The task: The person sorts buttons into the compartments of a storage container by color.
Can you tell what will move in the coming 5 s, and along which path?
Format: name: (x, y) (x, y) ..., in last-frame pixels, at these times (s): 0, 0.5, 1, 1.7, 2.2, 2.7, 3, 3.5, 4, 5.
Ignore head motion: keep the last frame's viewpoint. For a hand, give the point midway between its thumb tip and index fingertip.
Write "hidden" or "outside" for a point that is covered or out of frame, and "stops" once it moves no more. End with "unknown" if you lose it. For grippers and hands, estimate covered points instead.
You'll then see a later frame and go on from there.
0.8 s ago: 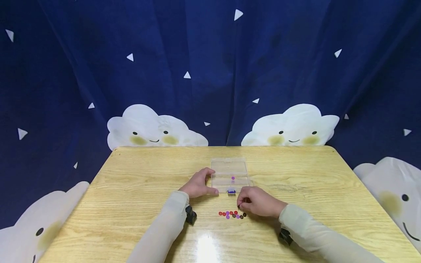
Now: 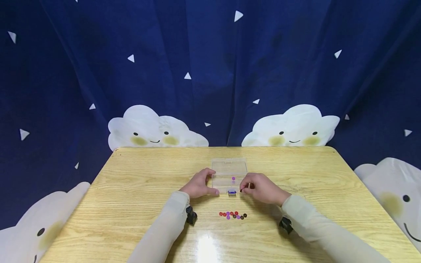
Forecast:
dark brown button: (241, 191) (242, 182) (240, 181) (239, 182) (240, 183) (240, 184) (240, 184) stops
right hand: (244, 191) (244, 182) (243, 181) (242, 182) (242, 183) (243, 184) (243, 184) (243, 183) (244, 183) (241, 196)

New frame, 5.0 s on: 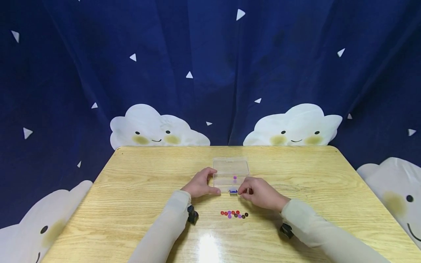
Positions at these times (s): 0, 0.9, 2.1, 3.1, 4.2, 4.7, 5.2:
dark brown button: (247, 214) (247, 214) (245, 214) (246, 214) (245, 209) (244, 198) (246, 187)
right hand: (242, 195) (248, 211) (247, 213) (249, 213) (248, 208) (247, 198) (249, 187)

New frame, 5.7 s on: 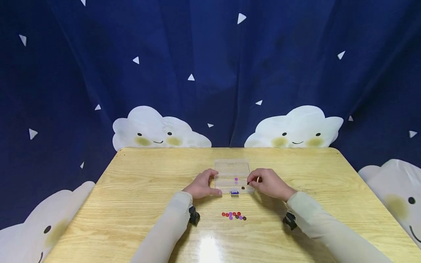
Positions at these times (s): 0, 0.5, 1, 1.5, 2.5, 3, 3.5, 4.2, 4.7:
dark brown button: (248, 183) (247, 183) (246, 183) (245, 184) (241, 191) (241, 191) (241, 191) (241, 191) hidden
right hand: (251, 184) (250, 182) (250, 183) (248, 184) (248, 185) (248, 184) (248, 184) (244, 186) (239, 195)

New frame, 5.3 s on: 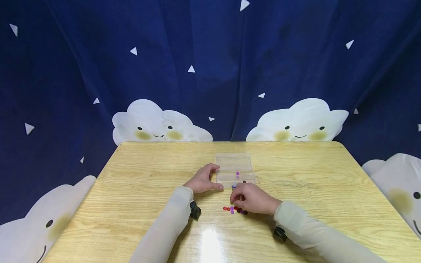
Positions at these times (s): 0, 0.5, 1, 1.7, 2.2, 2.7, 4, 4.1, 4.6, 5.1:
purple button: (232, 208) (232, 208) (232, 208) (232, 208) (233, 207) (236, 203) (249, 172) (248, 171) (245, 170) (241, 171)
right hand: (234, 203) (232, 208) (233, 207) (234, 209) (234, 207) (239, 201) (252, 172) (250, 170) (248, 169) (244, 170)

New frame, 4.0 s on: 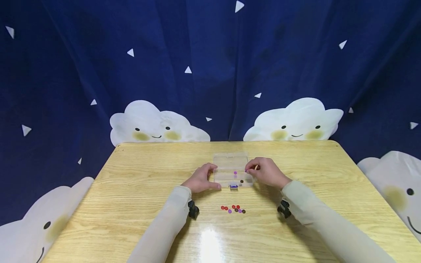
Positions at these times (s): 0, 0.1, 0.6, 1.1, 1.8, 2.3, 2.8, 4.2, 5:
right hand: (249, 171) (248, 169) (245, 169) (241, 170) (241, 171) (241, 170) (241, 170) (242, 172) (233, 195)

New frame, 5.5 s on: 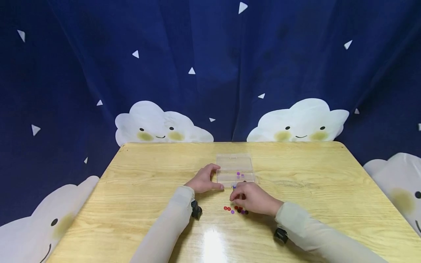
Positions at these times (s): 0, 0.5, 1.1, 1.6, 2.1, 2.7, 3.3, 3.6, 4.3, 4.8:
red button: (229, 209) (229, 209) (229, 208) (228, 208) (228, 208) (228, 208) (229, 208) (231, 206) (232, 203) (233, 200)

